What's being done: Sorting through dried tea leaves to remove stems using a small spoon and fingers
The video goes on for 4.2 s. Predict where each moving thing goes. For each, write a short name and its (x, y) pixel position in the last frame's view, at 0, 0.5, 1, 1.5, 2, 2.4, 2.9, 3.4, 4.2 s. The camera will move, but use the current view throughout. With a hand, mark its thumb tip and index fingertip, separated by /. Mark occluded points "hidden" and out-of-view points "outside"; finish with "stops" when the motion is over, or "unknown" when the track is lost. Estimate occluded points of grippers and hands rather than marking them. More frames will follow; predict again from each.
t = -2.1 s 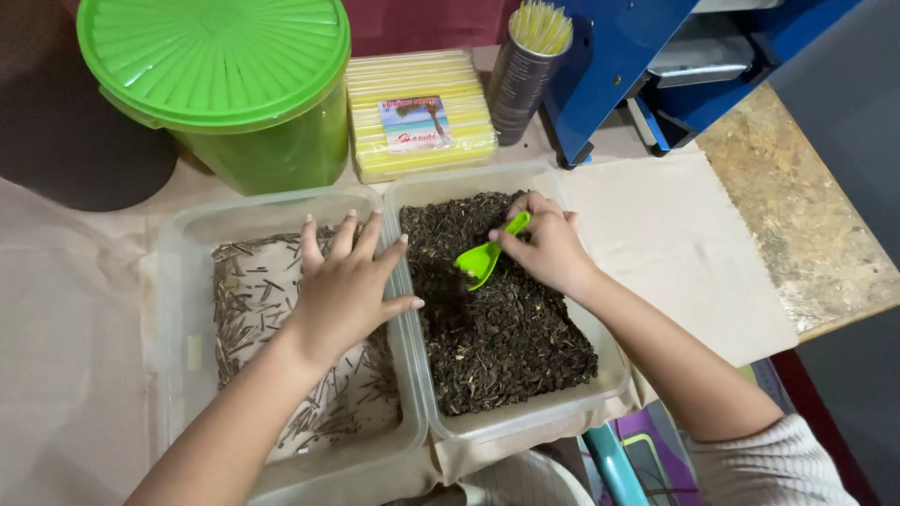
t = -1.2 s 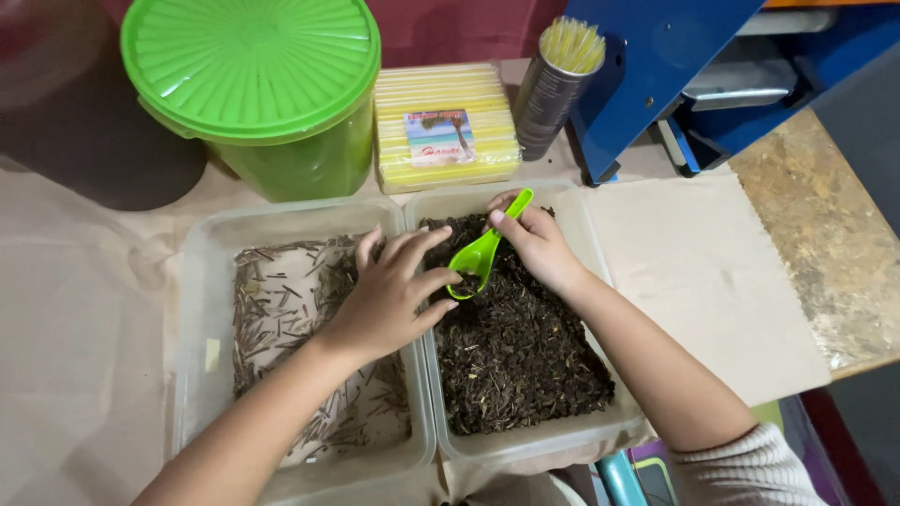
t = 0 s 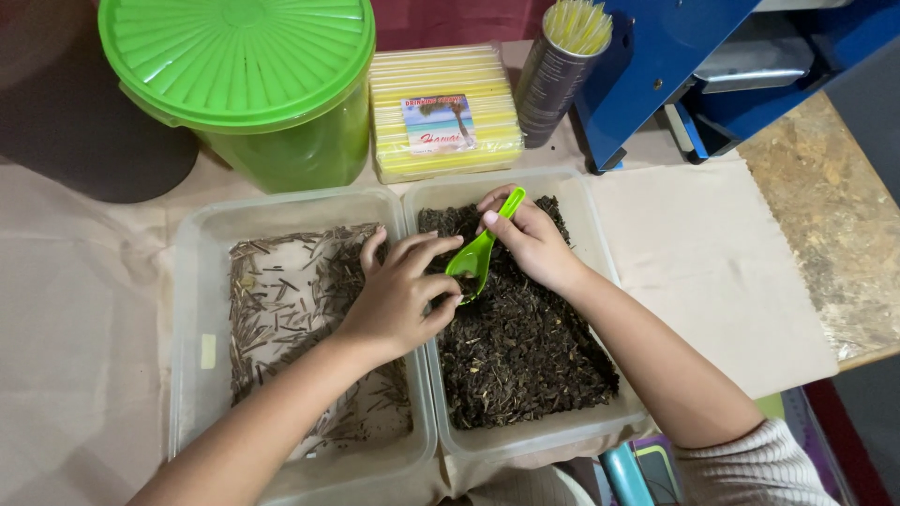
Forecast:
small green plastic spoon: (481, 246) (481, 244) (482, 217) (479, 248) (471, 246) (475, 236) (480, 250) (481, 218) (494, 229)
left hand: (454, 296)/(452, 296) (450, 290)/(451, 290) (360, 280)/(365, 259) (428, 287)/(420, 263) (427, 289)/(419, 266) (428, 287)/(420, 263) (446, 280)/(426, 278) (397, 265)/(388, 261) (425, 285)/(417, 257)
right hand: (488, 216)/(482, 232) (490, 214)/(484, 224) (485, 218)/(496, 210) (486, 225)/(508, 234) (474, 224)/(505, 241) (486, 218)/(507, 225) (487, 221)/(493, 233) (483, 220)/(494, 210) (505, 216)/(515, 218)

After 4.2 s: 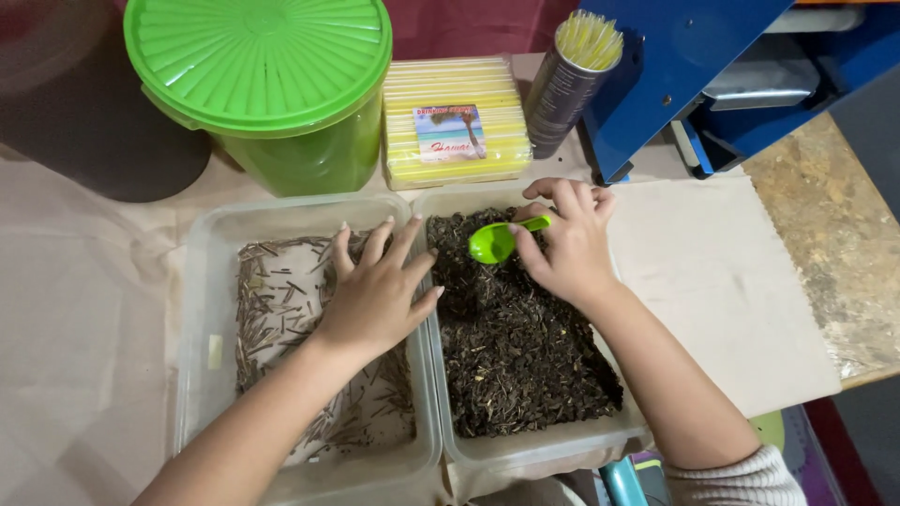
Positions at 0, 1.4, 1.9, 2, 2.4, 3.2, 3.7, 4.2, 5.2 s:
small green plastic spoon: (503, 238) (500, 254) (499, 257) (499, 258) (500, 257) (497, 219) (500, 218) (508, 207) (546, 342)
left hand: (434, 291)/(427, 263) (459, 307)/(466, 290) (463, 307)/(465, 290) (462, 306)/(464, 294) (457, 295)/(461, 290) (442, 284)/(442, 282) (385, 268)/(391, 264) (388, 265)/(398, 259) (455, 317)/(445, 266)
right hand: (515, 225)/(524, 227) (505, 231)/(509, 237) (504, 238)/(507, 242) (502, 239)/(506, 244) (504, 235)/(509, 239) (505, 223)/(501, 214) (510, 219)/(505, 211) (518, 215)/(516, 199) (527, 330)/(559, 325)

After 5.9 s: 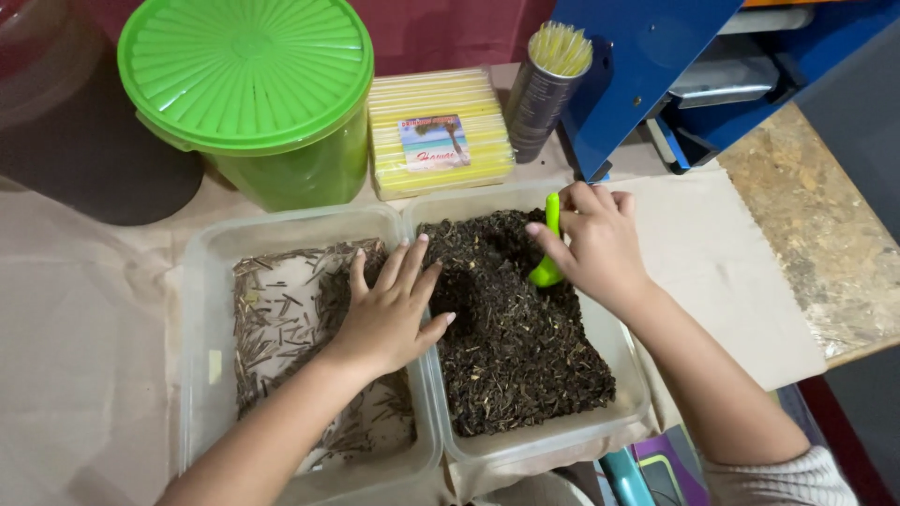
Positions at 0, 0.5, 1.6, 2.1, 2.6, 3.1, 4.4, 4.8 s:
small green plastic spoon: (550, 250) (518, 230) (475, 373) (556, 287) (513, 273) (508, 276) (519, 233) (561, 242)
left hand: (449, 318)/(435, 272) (447, 315)/(435, 271) (442, 317)/(433, 271) (446, 316)/(432, 272) (446, 318)/(432, 273) (448, 318)/(434, 274) (442, 286)/(433, 289) (396, 292)/(396, 259)
right hand: (534, 231)/(565, 242) (505, 212)/(530, 216) (450, 344)/(481, 352) (539, 270)/(575, 272) (524, 267)/(537, 263) (521, 264)/(536, 265) (524, 240)/(528, 214) (571, 241)/(577, 235)

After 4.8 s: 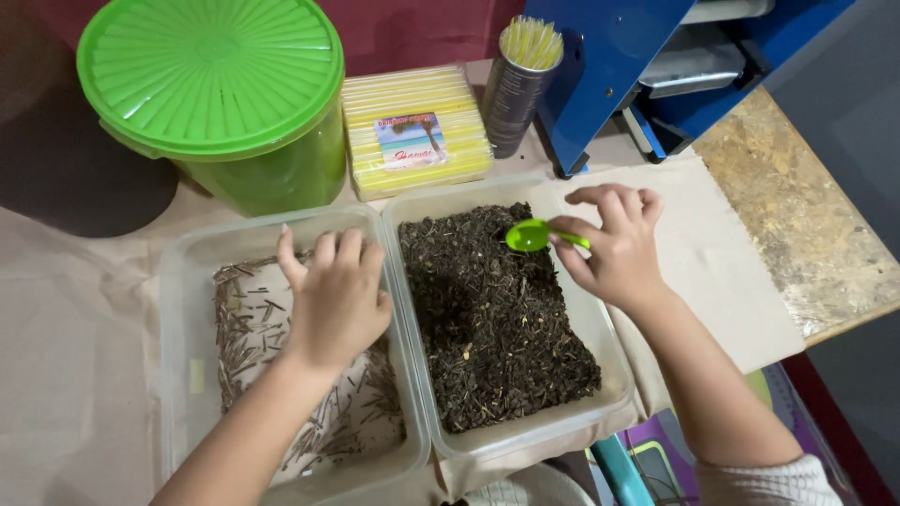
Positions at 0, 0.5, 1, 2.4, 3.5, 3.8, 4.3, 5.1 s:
small green plastic spoon: (540, 235) (537, 238) (501, 241) (466, 224) (489, 259) (485, 264) (478, 268) (472, 267)
left hand: (378, 294)/(377, 261) (425, 301)/(414, 271) (428, 295)/(426, 266) (364, 275)/(361, 269) (428, 310)/(426, 290) (436, 313)/(434, 302) (473, 364)/(465, 317) (448, 325)/(459, 311)
right hand: (549, 234)/(555, 227) (547, 226)/(553, 228) (509, 219)/(512, 222) (467, 235)/(471, 220) (480, 238)/(488, 236) (477, 241)/(480, 242) (473, 242)/(475, 245) (468, 238)/(470, 248)

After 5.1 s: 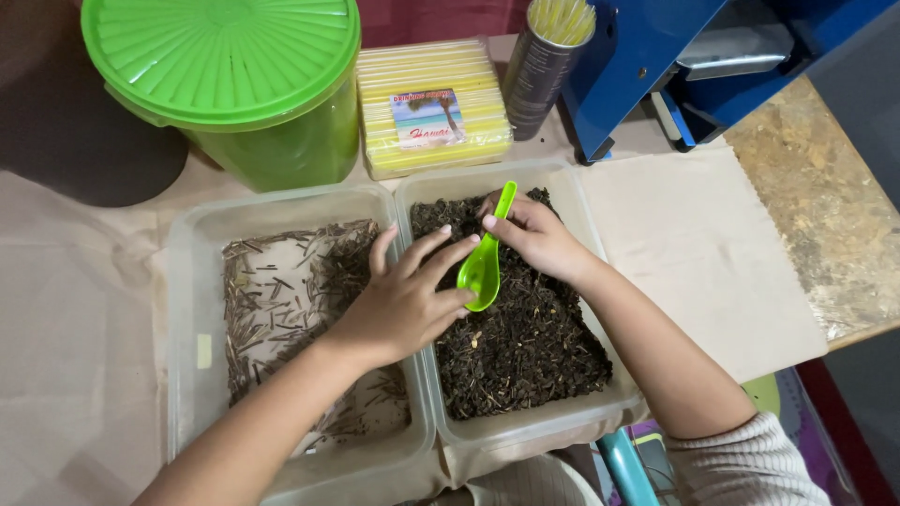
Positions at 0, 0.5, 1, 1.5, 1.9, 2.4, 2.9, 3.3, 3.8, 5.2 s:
small green plastic spoon: (487, 253) (485, 258) (481, 260) (473, 241) (484, 227) (485, 243) (493, 248) (484, 251) (483, 249) (500, 205)
left hand: (459, 311)/(470, 298) (453, 317)/(476, 285) (464, 321)/(471, 299) (425, 278)/(421, 282) (394, 264)/(404, 255) (433, 296)/(430, 276) (440, 298)/(441, 283) (459, 314)/(466, 298) (448, 301)/(451, 300) (399, 251)/(397, 248)
right hand: (484, 223)/(485, 233) (481, 227)/(482, 239) (479, 227)/(476, 239) (480, 231)/(480, 217) (494, 220)/(495, 210) (492, 232)/(493, 224) (497, 230)/(510, 229) (485, 228)/(495, 239) (487, 227)/(492, 231) (512, 197)/(513, 194)

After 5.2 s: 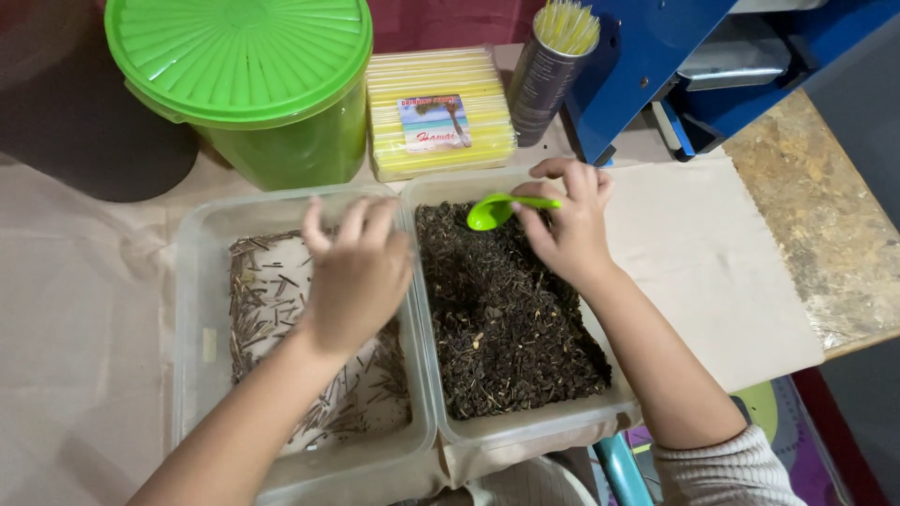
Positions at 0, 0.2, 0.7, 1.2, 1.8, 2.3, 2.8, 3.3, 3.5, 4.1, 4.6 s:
small green plastic spoon: (505, 208) (514, 204) (501, 213) (497, 215) (493, 238) (487, 247) (489, 214) (496, 211) (499, 221) (499, 231) (510, 225)
left hand: (405, 251)/(403, 247) (374, 256)/(374, 238) (438, 288)/(431, 257) (438, 286)/(437, 261) (448, 284)/(461, 272) (450, 293)/(458, 290) (367, 256)/(376, 251) (434, 286)/(418, 260) stops
right hand: (516, 200)/(518, 197) (527, 192)/(531, 187) (511, 205)/(514, 197) (515, 195)/(517, 205) (511, 199)/(502, 217) (504, 205)/(496, 224) (498, 218)/(498, 212) (505, 215)/(506, 202) (510, 216)/(508, 207) (506, 223)/(502, 214) (522, 200)/(523, 203)

